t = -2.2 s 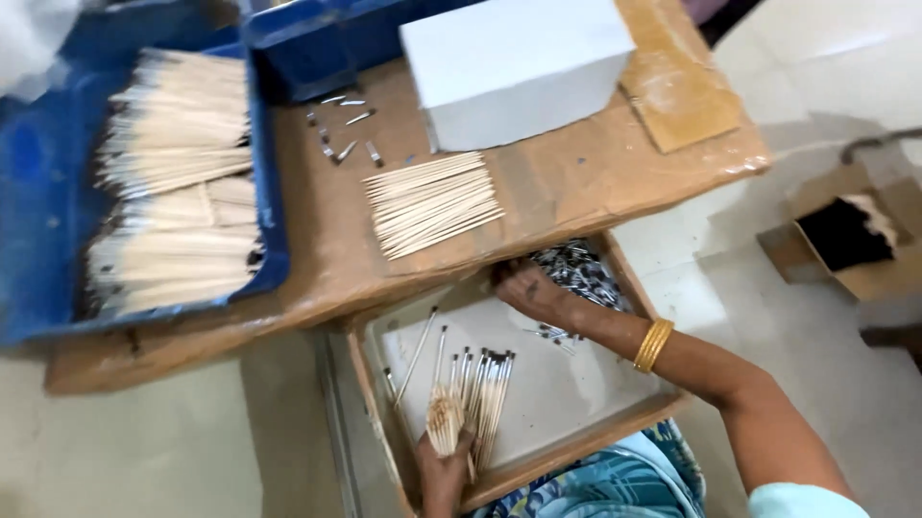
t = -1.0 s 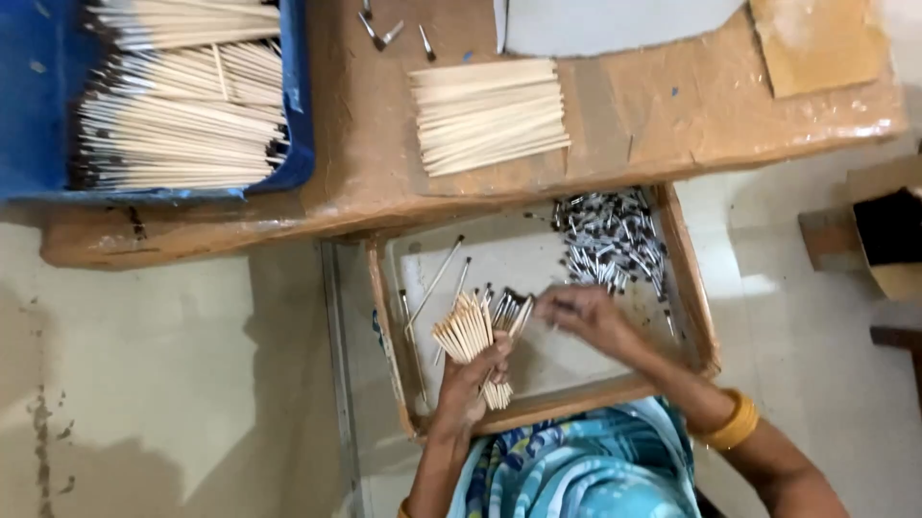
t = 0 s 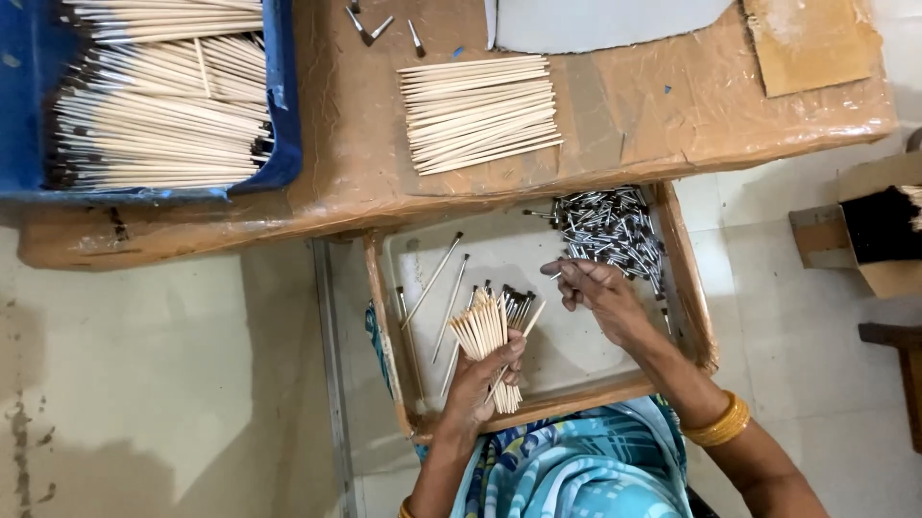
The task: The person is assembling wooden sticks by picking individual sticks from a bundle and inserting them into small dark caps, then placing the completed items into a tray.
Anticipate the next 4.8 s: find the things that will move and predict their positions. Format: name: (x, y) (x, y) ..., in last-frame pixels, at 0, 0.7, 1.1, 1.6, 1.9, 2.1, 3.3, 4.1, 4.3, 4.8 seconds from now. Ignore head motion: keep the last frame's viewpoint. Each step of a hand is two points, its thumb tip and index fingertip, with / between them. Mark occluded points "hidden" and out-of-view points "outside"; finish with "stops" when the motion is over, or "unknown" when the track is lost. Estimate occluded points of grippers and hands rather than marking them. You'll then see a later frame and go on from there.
bundle of wooden sticks: (484, 335) (486, 336) (510, 349) (459, 344) (468, 335) (476, 333) (448, 343) (473, 333) (473, 338) (468, 352)
metal cap with dark bristles: (555, 275) (553, 297) (543, 302) hidden hidden hidden hidden hidden hidden hidden
left hand: (516, 344)/(515, 335) (519, 349)/(518, 338) (518, 361)/(516, 336) (484, 357)/(478, 348) (499, 340)/(493, 330) (508, 343)/(504, 336) (476, 348)/(474, 346) (506, 341)/(506, 332) (507, 344)/(504, 336) (487, 362)/(480, 339)
right hand: (566, 272)/(548, 275) (565, 279)/(560, 284) (547, 292)/(545, 300) (552, 226)/(544, 219) (556, 233)/(558, 225) (551, 257)/(551, 255) (562, 230)/(546, 208) (555, 271)/(552, 275) (550, 280)/(549, 287) (548, 238)/(547, 234)

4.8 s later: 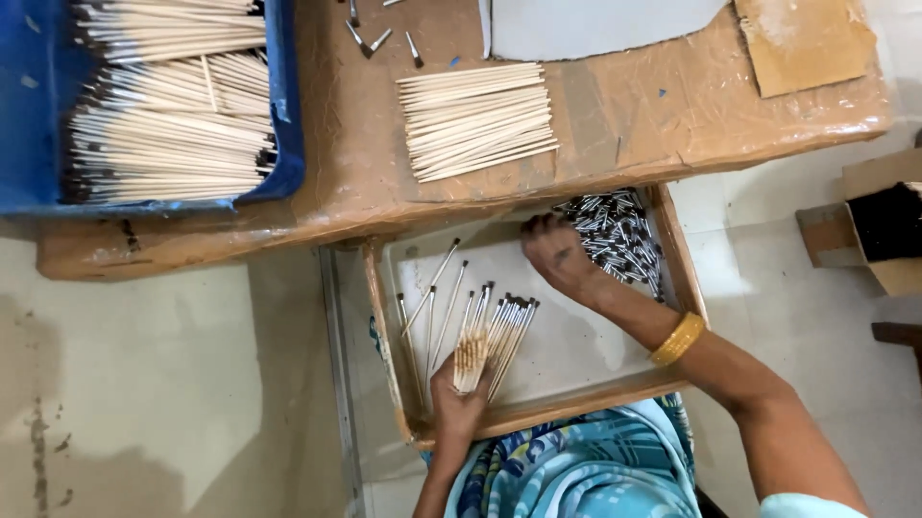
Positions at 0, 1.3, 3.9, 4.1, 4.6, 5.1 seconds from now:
bundle of wooden sticks: (470, 360) (485, 357) (451, 348) (484, 321) (490, 356) (473, 359)
left hand: (489, 370)/(481, 347) (512, 361)/(506, 351) (494, 372)/(496, 359) (509, 335)/(514, 324) (520, 357)/(517, 353) (488, 375)/(480, 346)
right hand: (546, 246)/(545, 242) (543, 309)/(541, 314) (551, 254)/(551, 243) (564, 265)/(558, 269) (544, 303)/(541, 307) (555, 241)/(549, 218)

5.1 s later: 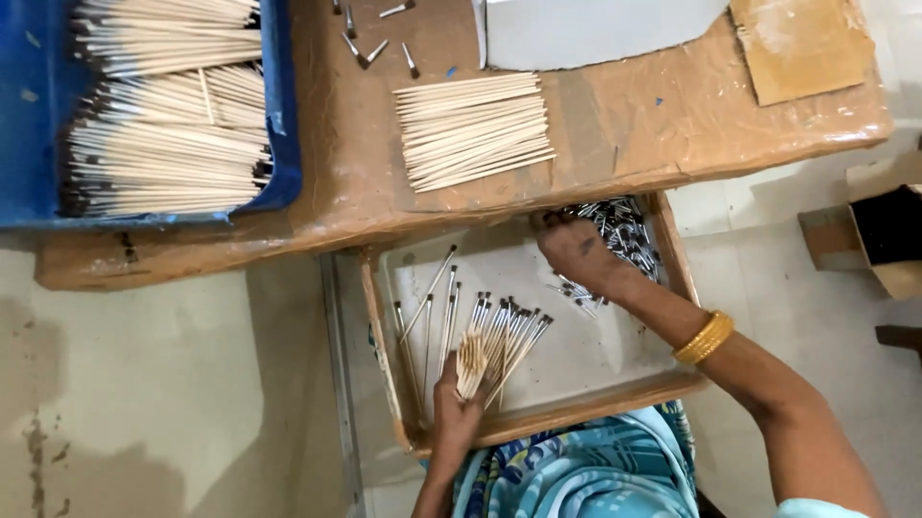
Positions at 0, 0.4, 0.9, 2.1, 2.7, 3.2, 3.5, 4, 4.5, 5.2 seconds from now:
bundle of wooden sticks: (471, 366) (467, 353) (464, 351) (518, 375) (460, 360) (470, 350) (474, 354) (475, 375) (459, 355) (484, 368)
left hand: (486, 382)/(478, 353) (499, 361)/(499, 346) (497, 360)/(499, 349) (506, 390)/(505, 356) (479, 373)/(473, 356) (499, 359)/(502, 350) (506, 363)/(507, 355) (483, 385)/(477, 361) (490, 360)/(491, 355) (505, 369)/(503, 357)
right hand: (553, 246)/(547, 222) (538, 292)/(533, 298) (541, 310)/(539, 309) (580, 306)/(568, 291) (557, 298)/(548, 286) (548, 288)/(545, 293) (540, 305)/(541, 309) (550, 260)/(548, 254) (539, 262)/(543, 254) (536, 308)/(537, 314)

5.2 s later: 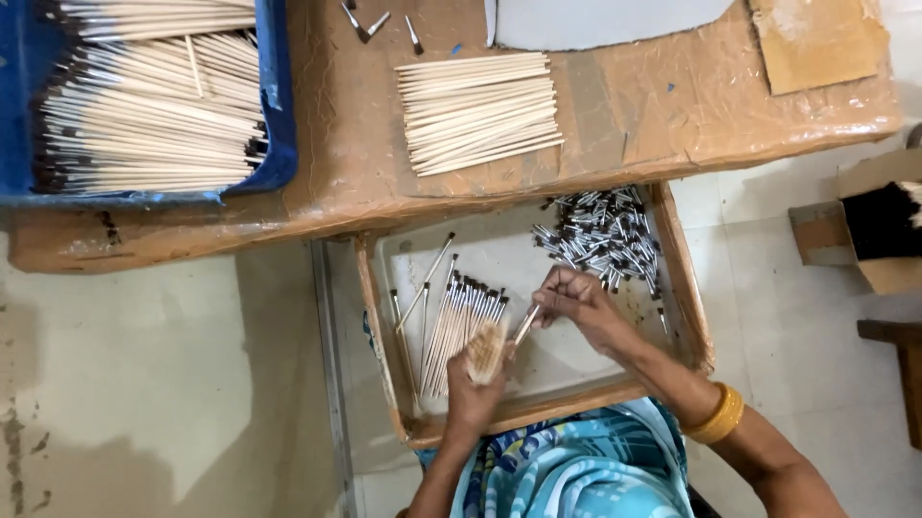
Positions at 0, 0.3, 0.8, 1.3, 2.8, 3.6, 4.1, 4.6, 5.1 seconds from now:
bundle of wooden sticks: (486, 354) (474, 358) (460, 342) (474, 341) (457, 334) (466, 336) (475, 337) (494, 359) (471, 343)
left hand: (506, 355)/(505, 344) (485, 375)/(477, 343) (485, 350)/(482, 342) (511, 350)/(506, 330) (488, 338)/(482, 324) (499, 341)/(497, 327) (508, 347)/(510, 335) (491, 376)/(491, 344) (493, 353)/(493, 349)
right hand: (541, 295)/(542, 302) (538, 252)/(541, 250) (550, 235)/(554, 228) (545, 275)/(540, 281) (570, 237)/(559, 227) (539, 251)/(540, 246) (548, 278)/(546, 285) (529, 265)/(533, 248) (537, 245)/(539, 239)

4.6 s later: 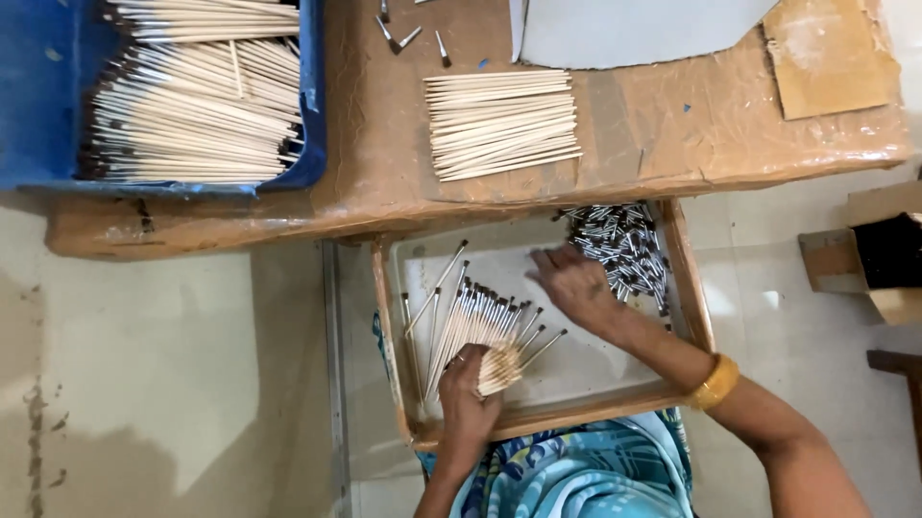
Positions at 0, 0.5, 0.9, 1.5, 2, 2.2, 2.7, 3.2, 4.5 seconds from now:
bundle of wooden sticks: (498, 368) (475, 352) (473, 347) (485, 349) (486, 365) (479, 358) (485, 353) stops
wooden stick: hidden hidden hidden hidden hidden hidden (517, 335) (540, 335) hidden
left hand: (495, 385)/(495, 353) (497, 363)/(497, 359) (510, 357)/(509, 349) (523, 360)/(521, 349) (500, 374)/(498, 354) (500, 368)/(497, 357) (515, 363)/(514, 360) (528, 363)/(525, 353) (483, 375)/(476, 347)
right hand: (533, 277)/(537, 261) (541, 257)/(543, 251) (556, 289)/(552, 295) (553, 307)/(551, 312) (571, 281)/(565, 269) (570, 278)/(562, 266) (555, 285)/(554, 278) (562, 296)/(557, 294) (558, 285)/(551, 270)

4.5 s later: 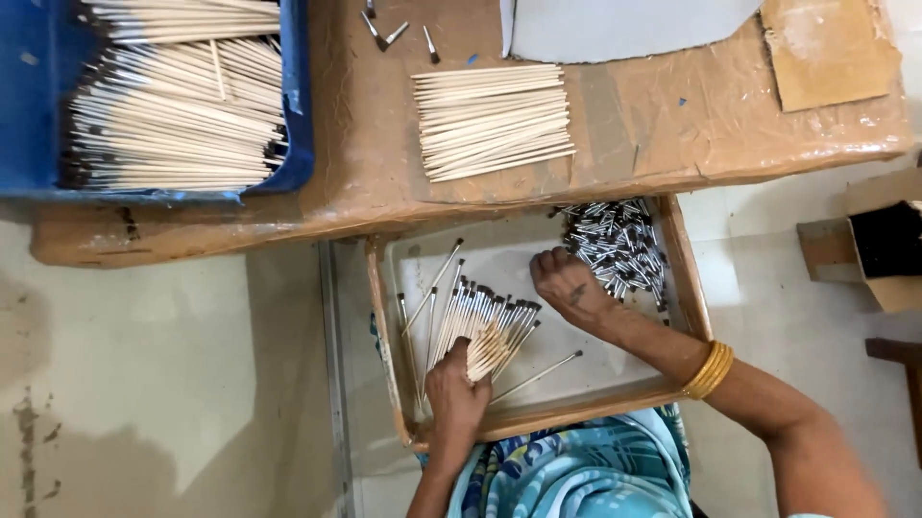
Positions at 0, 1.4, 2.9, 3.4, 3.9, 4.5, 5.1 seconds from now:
bundle of wooden sticks: (487, 354) (462, 360) (475, 355) (473, 343) (479, 344) (513, 370) (473, 344)
left hand: (480, 370)/(473, 343) (485, 370)/(483, 357) (496, 364)/(492, 358) (508, 349)/(505, 332) (514, 351)/(517, 339) (505, 388)/(504, 350) (497, 355)/(489, 331)
right hand: (556, 279)/(549, 264) (573, 232)/(565, 217) (572, 232)/(561, 214) (556, 256)/(558, 251) (558, 287)/(555, 293) (542, 287)/(544, 284) (557, 243)/(555, 239)

